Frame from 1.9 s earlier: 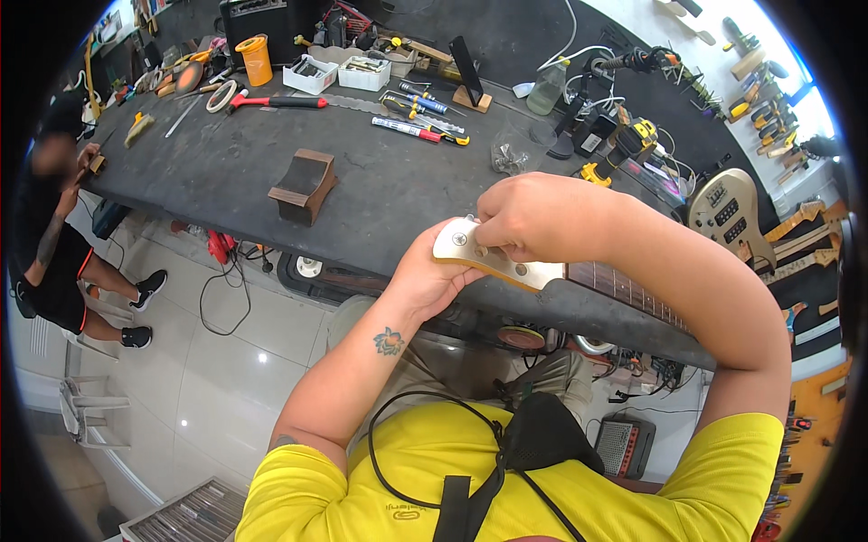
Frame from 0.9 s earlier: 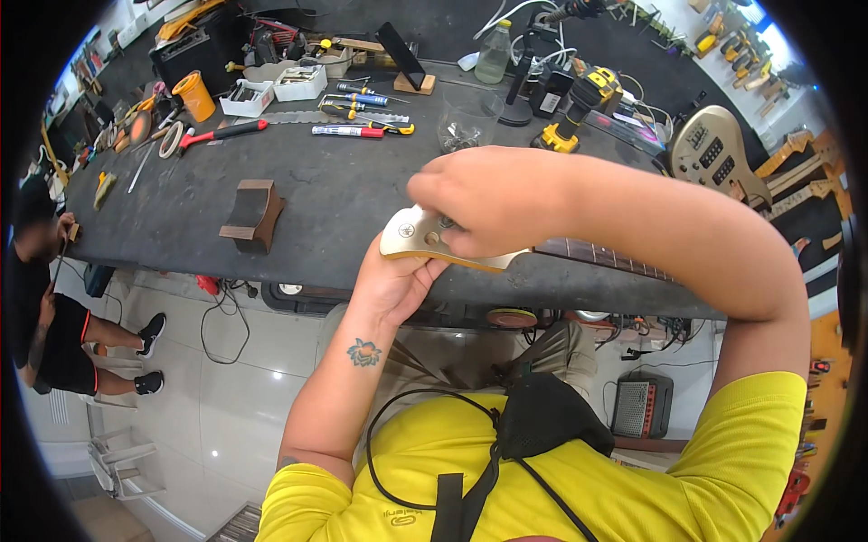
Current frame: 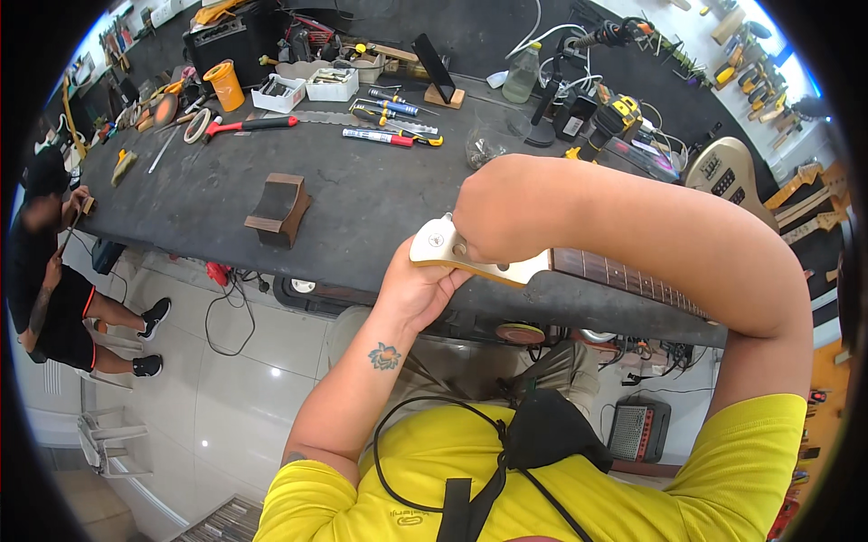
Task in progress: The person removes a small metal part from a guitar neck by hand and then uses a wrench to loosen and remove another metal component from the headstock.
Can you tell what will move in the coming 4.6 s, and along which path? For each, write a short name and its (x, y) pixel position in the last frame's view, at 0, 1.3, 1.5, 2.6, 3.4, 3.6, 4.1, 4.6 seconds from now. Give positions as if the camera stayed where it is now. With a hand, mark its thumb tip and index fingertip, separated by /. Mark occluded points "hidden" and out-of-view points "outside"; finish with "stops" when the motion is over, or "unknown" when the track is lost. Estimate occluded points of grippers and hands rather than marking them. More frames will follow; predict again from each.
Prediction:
guitar neck with cream headstock: (586, 264) (603, 292) (587, 287) (578, 281) stops
silver combination wrench: hidden (614, 239) (605, 233) (478, 329) (512, 307) (514, 308) (528, 310) (493, 329)
metal tuning peg: hidden (486, 265) (466, 265) (462, 255) stops
metal tuning peg: hidden (524, 262) (506, 260) (500, 251) stops
small metal bushing nut: hidden (485, 269) (466, 268) (461, 259) (470, 264) (474, 264) (467, 263) (468, 258)
left hand: (461, 247)/(464, 218) (470, 280)/(457, 234) (461, 282)/(445, 237) (457, 277)/(439, 238) (456, 279)/(456, 251) (456, 275)/(460, 250) (453, 245)/(478, 252) (457, 272)/(466, 251)
right hand: (482, 243)/(508, 234) (624, 224)/(625, 217) (627, 246)/(629, 237) (480, 363)/(472, 370) (549, 329)/(533, 334) (546, 333)/(530, 342) (559, 348)/(542, 352) (501, 369)/(495, 364)

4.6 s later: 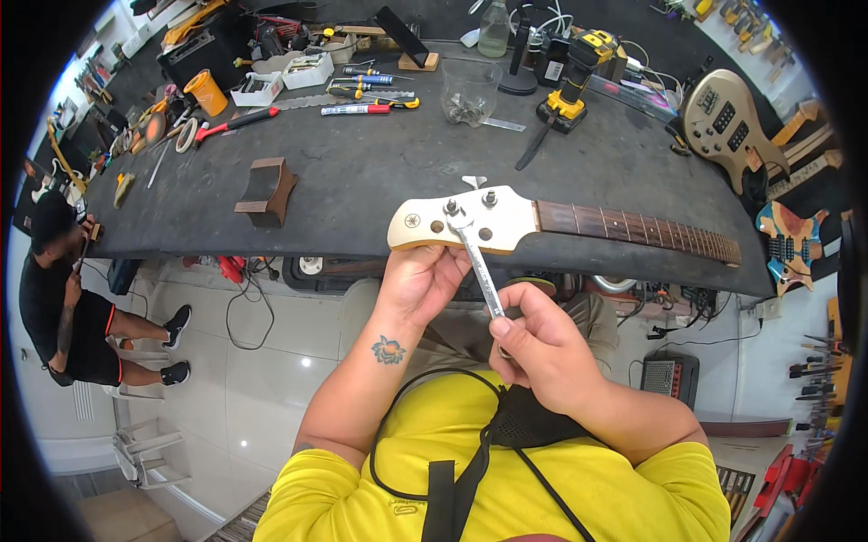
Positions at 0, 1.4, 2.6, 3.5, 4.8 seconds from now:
silver combination wrench: (484, 278) (497, 257) (500, 261) (519, 229) (622, 171)
metal tuning peg: (452, 206) (449, 201) (453, 194) (459, 195) (454, 188)
metal tuning peg: (490, 198) (489, 196) (491, 187) (498, 189) (491, 179)
small metal bushing nut: (452, 210) (451, 207) (451, 198) (458, 198) (454, 191)
left hand: (442, 225)/(449, 203) (439, 211)/(460, 202) (440, 221)/(450, 196) (449, 211)/(460, 190) (445, 192)/(461, 175)
right hand: (492, 317)/(489, 314) (529, 282)/(513, 282) (522, 287)/(509, 275) (562, 236)/(544, 232) (643, 158)/(633, 161)

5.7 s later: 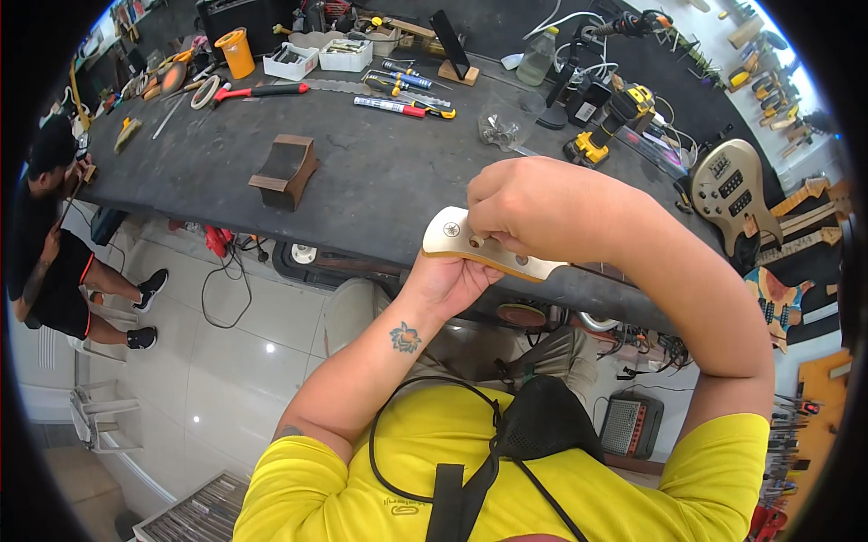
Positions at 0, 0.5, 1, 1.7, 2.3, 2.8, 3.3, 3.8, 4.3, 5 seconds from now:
guitar neck with cream headstock: (591, 270) (599, 267) (602, 257) (599, 254) stops
left hand: (467, 213)/(494, 205) (468, 210)/(496, 203) (473, 203)/(497, 198) stops
right hand: (505, 233)/(503, 224) (512, 237)/(499, 224) (503, 225)/(500, 212) (503, 220)/(521, 210) (512, 223)/(508, 211) (498, 218)/(495, 211) (507, 217)/(516, 207) (509, 224)/(515, 216) (515, 212)/(516, 205) (510, 222)/(499, 213)

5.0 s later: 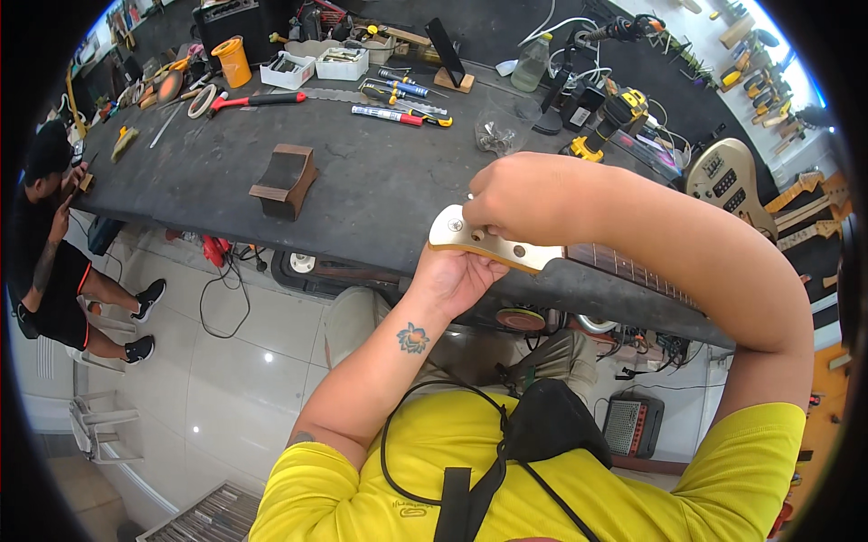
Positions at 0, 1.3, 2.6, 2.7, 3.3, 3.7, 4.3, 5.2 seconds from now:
guitar neck with cream headstock: (594, 256) (591, 258) (600, 240) (602, 235) (591, 244) stops
metal tuning peg: hidden hidden (493, 201) (482, 212) (425, 267) (480, 275) (486, 289) (499, 286)
metal tuning peg: hidden hidden (533, 202) (536, 191) (513, 204) stops
small metal bushing nut: hidden hidden (537, 258) (542, 253) (522, 265) (515, 273) (502, 292) (505, 290)
left hand: (476, 210)/(493, 204) (477, 206)/(494, 202) (478, 198)/(490, 198) (473, 194)/(486, 197) (410, 253)/(430, 267) (464, 255)/(480, 267) (470, 269)/(482, 280) (493, 297)/(489, 280)
right hand: (510, 229)/(500, 219) (513, 224)/(501, 210) (540, 263)/(543, 252) (545, 255)/(549, 242) (525, 265)/(520, 256) (526, 279)/(526, 258) (515, 295)/(515, 278) (513, 276)/(506, 304)

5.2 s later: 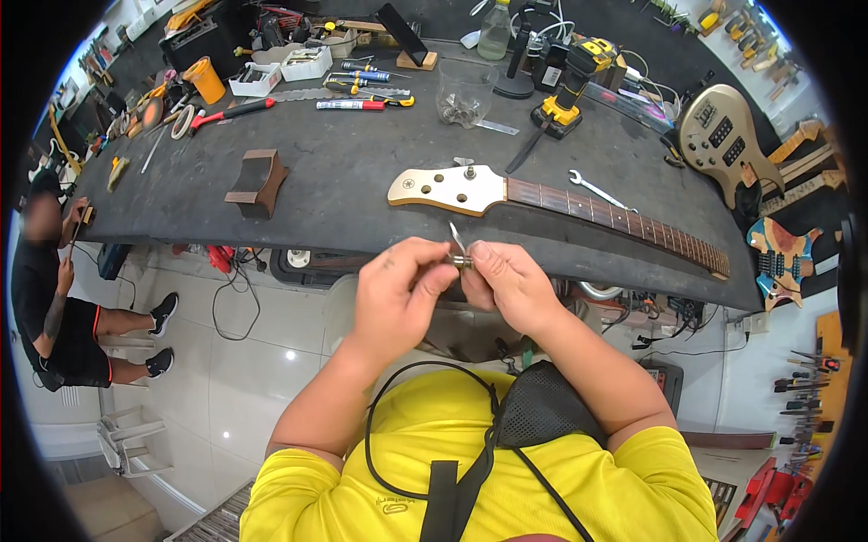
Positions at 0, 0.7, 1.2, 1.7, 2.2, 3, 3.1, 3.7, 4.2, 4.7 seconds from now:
guitar neck with cream headstock: (564, 202) (564, 202) (564, 202) (564, 202) (564, 202) (564, 202) (564, 202) (600, 219) (603, 231) (601, 229)
silver combination wrench: (602, 192) (602, 192) (602, 192) (602, 192) (593, 184) (509, 251) (508, 243) (413, 201) (426, 213) (426, 203)
metal tuning peg: (460, 256) (453, 254) (481, 189) (474, 90) hidden hidden hidden hidden hidden hidden
metal tuning peg: (469, 171) (469, 171) (469, 171) (469, 171) (469, 171) (469, 171) (469, 171) (469, 171) (469, 171) (467, 193)
left hand: (454, 268)/(445, 251) (453, 267)/(440, 250) (439, 242)/(428, 200) (399, 219)/(392, 197) (402, 222)/(396, 202) (470, 251)/(484, 243) (490, 267)/(497, 249) (391, 224)/(391, 209) (389, 226)/(394, 215) (392, 215)/(402, 198)
right hand: (474, 244)/(474, 275) (469, 260)/(474, 260) (500, 170)/(514, 187) (468, 64)/(494, 66) (600, 179)/(602, 171) (504, 235)/(499, 226) (495, 231)/(493, 220) (515, 217)/(519, 184) (512, 230)/(517, 196) (511, 228)/(518, 196)

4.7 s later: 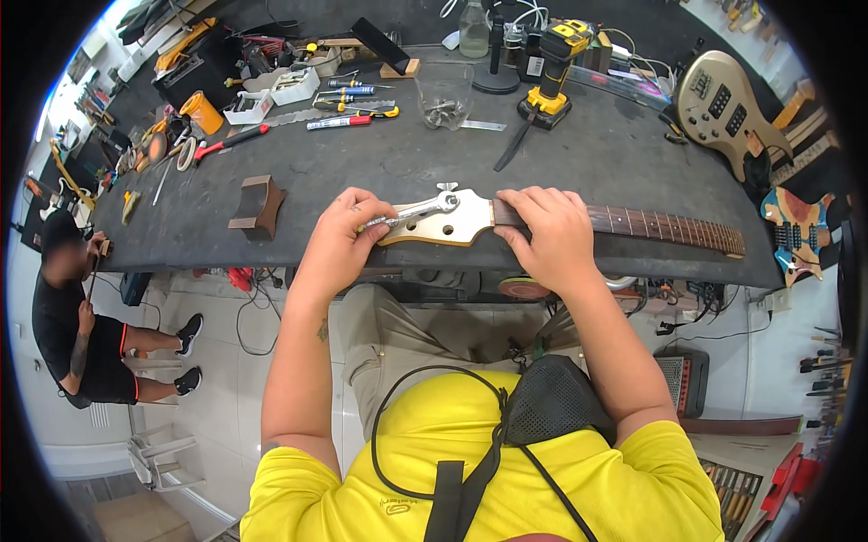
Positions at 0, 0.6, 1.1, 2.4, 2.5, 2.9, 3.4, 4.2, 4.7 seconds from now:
guitar neck with cream headstock: (597, 220) (597, 219) (597, 219) (601, 221) (601, 221) (602, 220) (601, 222) (538, 225) (537, 219)
silver combination wrench: (407, 214) (486, 241) (398, 247) (411, 221) (407, 212) (410, 204) (428, 228) (412, 250) (407, 208)
left hand: (385, 226)/(393, 209) (522, 255)/(507, 220) (399, 271)/(390, 246) (402, 225)/(399, 214) (402, 219)/(402, 207) (397, 209)/(400, 195) (418, 247)/(417, 229) (404, 266)/(412, 255) (383, 214)/(388, 214)
right hand: (505, 228)/(507, 195) (508, 226)/(508, 194) (478, 244)/(461, 174) (477, 255)/(441, 181) unknown

